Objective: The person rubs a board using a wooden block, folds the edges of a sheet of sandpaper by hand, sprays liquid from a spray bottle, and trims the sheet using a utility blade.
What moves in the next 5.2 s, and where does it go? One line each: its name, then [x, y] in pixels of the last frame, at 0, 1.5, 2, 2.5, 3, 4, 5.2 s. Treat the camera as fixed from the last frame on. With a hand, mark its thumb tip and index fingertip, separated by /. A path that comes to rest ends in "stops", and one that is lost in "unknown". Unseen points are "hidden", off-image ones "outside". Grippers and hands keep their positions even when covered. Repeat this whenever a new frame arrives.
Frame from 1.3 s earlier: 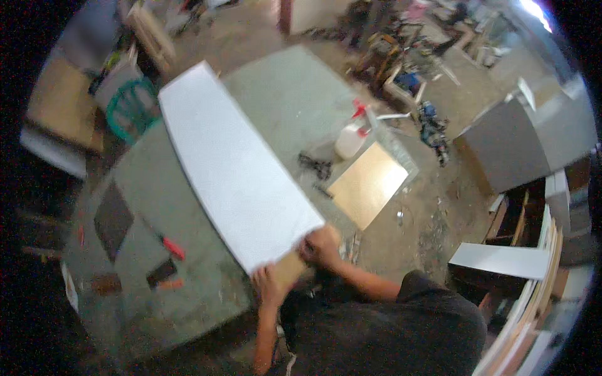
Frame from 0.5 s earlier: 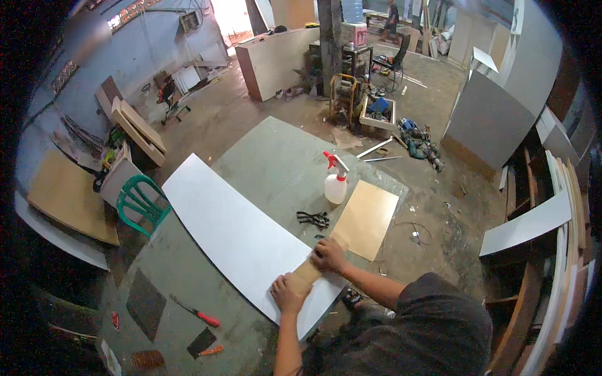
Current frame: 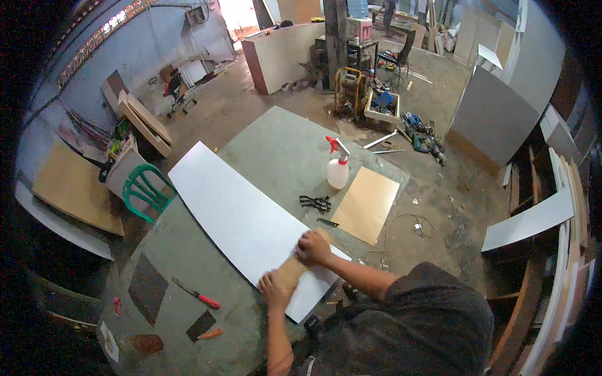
wooden block: [294, 266] [306, 282] [326, 287] [302, 269] [299, 257] [315, 288] hidden
tan sheet with dark brown back: [366, 204] [366, 204] [366, 204] [366, 204] [366, 204] [366, 204] [359, 192]
left hand: [297, 282]/[274, 271] [308, 300]/[284, 290] [326, 304]/[300, 293] [304, 285]/[280, 273] [300, 273]/[277, 261] [316, 307]/[291, 299] [357, 220]/[358, 208]
right hand: [297, 250]/[301, 246] [305, 265]/[308, 262] [327, 268]/[331, 268] [303, 251]/[311, 251] [297, 239]/[302, 237] [312, 277]/[315, 271] [434, 296]/[434, 306]

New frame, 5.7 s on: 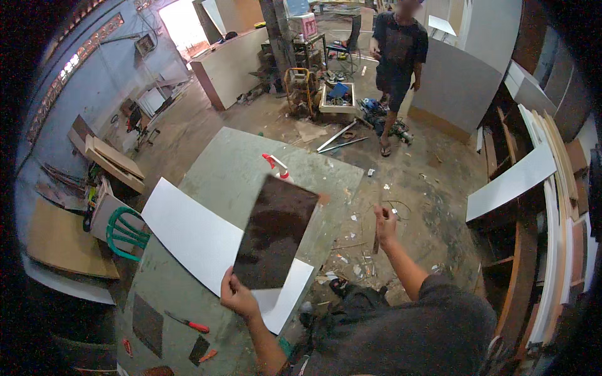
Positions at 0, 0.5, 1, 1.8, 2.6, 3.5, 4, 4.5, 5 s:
wooden block: [378, 226] [272, 300] [273, 299] [262, 287] [236, 309] [246, 356] [249, 368] [246, 359] [231, 319]
tan sheet with dark brown back: [275, 233] [278, 288] [273, 288] [272, 300] [265, 320] [249, 336] [245, 343] [249, 340] [251, 332]
left hand: [234, 276]/[229, 267] [254, 316]/[249, 312] [261, 314]/[250, 313] [258, 303]/[248, 297] [239, 318]/[229, 322] [223, 340]/[220, 331] [214, 343]/[203, 330] [214, 343]/[211, 328] [234, 335]/[216, 325]
right hand: [375, 207]/[378, 209] [291, 303]/[275, 291] [297, 299]/[283, 291] [289, 294]/[274, 280] [268, 315]/[250, 301] [277, 354]/[264, 345] [281, 368]/[267, 359] [277, 356]/[265, 347] [255, 315]/[251, 302]

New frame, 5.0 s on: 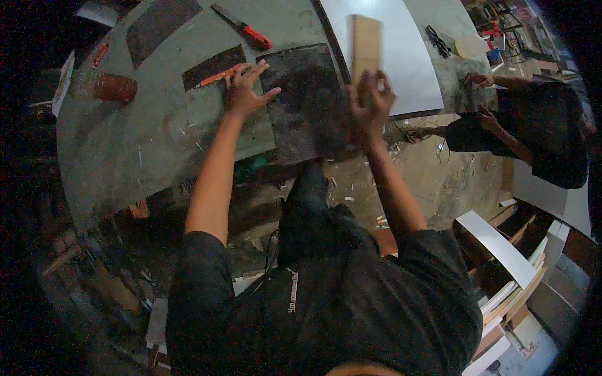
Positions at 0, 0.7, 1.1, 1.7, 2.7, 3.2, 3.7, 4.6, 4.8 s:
wooden block: [366, 61] [480, 115] [490, 118] [528, 144] hidden hidden hidden hidden hidden
tan sheet with dark brown back: [305, 102] [303, 101] [303, 101] [308, 96] [334, 71] [375, 46] [431, 70] [447, 85] [455, 86]
left hand: [278, 90]/[265, 64] [310, 71]/[300, 49] [304, 64]/[298, 50] [296, 53]/[286, 43] [285, 28]/[276, 28] [293, 22]/[290, 29] [353, 80]/[337, 86] [368, 97]/[355, 104] [387, 91]/[371, 103]
right hand: [348, 88]/[366, 73] [487, 122]/[479, 108] [495, 130]/[488, 111] [335, 134]/[338, 142] [398, 123]/[396, 119] [449, 52]/[440, 49] [496, 52]/[486, 52] [520, 67]/[511, 65] [524, 72]/[516, 69]

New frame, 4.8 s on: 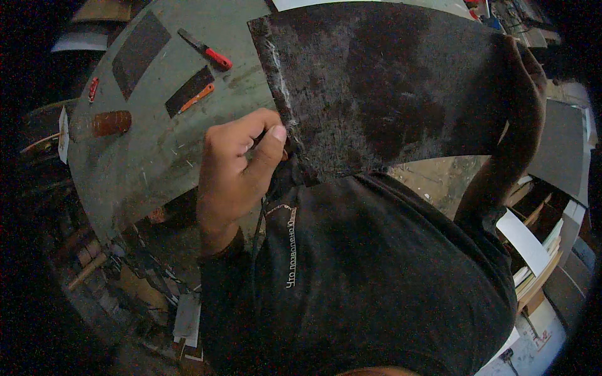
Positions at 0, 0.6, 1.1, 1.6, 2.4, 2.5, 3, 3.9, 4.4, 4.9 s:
tan sheet with dark brown back: [388, 89] [427, 72] [418, 83] [408, 105] [505, 108] [458, 89] [378, 82] [355, 79] stops
left hand: [285, 126]/[278, 139] [284, 117]/[284, 124] [319, 87]/[317, 110] [312, 113]/[301, 132] [330, 126]/[329, 119] [346, 127]/[334, 105] [344, 112]/[305, 88] [304, 97]/[293, 90] stops
right hand: [514, 45]/[504, 41] [526, 66]/[517, 62] [521, 77]/[513, 73] [518, 84]/[511, 80] [522, 97]/[524, 90] [451, 72]/[455, 65] [381, 64]/[400, 53] [384, 66]/[410, 59] [387, 77]/[408, 61] [388, 76]/[409, 59]

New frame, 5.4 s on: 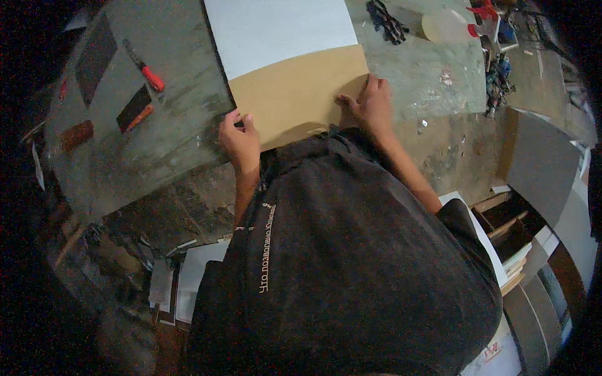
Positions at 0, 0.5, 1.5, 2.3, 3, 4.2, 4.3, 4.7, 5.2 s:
tan sheet with dark brown back: [300, 95] [295, 88] [280, 133] [279, 94] [295, 122] [297, 78] [293, 77] [295, 76] [272, 89]
left hand: [248, 116]/[238, 110] [234, 118]/[226, 114] [165, 146]/[159, 143] [196, 135]/[193, 125] [297, 90]/[290, 79] [214, 64]/[224, 48] [207, 72]/[221, 48] [205, 64]/[203, 62] [173, 105]/[180, 89]
right hand: [342, 98]/[368, 76] [355, 88]/[372, 76] [381, 143]/[403, 141] [337, 77]/[333, 79] [321, 102]/[316, 97] [351, 7]/[356, 15] [350, 6]/[356, 16] [334, 14]/[346, 21] [297, 22]/[309, 26]

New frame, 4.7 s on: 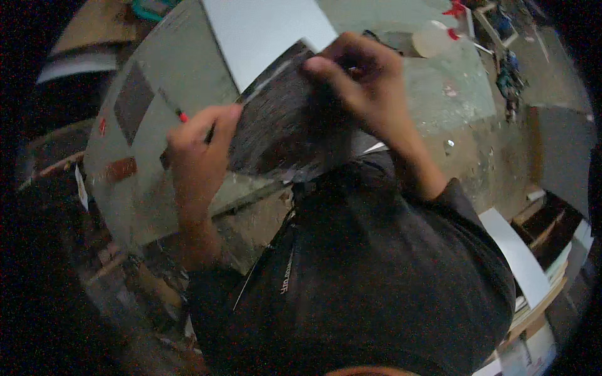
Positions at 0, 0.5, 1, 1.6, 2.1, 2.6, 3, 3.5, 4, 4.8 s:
tan sheet with dark brown back: [293, 120] [278, 133] [292, 121] [297, 129] [296, 123] [301, 130] [300, 125] [298, 127] [299, 132] [305, 124]
left hand: [226, 119]/[225, 117] [207, 151]/[211, 139] [242, 113]/[216, 138] [291, 93]/[245, 118] [259, 112]/[262, 102] [281, 97]/[265, 115] [269, 101]/[266, 97] [278, 92]/[268, 103] [286, 83]/[259, 107] [282, 86]/[270, 90]
right hand: [306, 67]/[320, 68] [281, 80]/[293, 80] [304, 73]/[309, 74] [298, 91]/[302, 91] [311, 76]/[312, 78] [305, 92]/[308, 91] [310, 80]/[312, 78] [308, 79]/[310, 78] [306, 93]/[309, 85] [312, 86]/[315, 80]

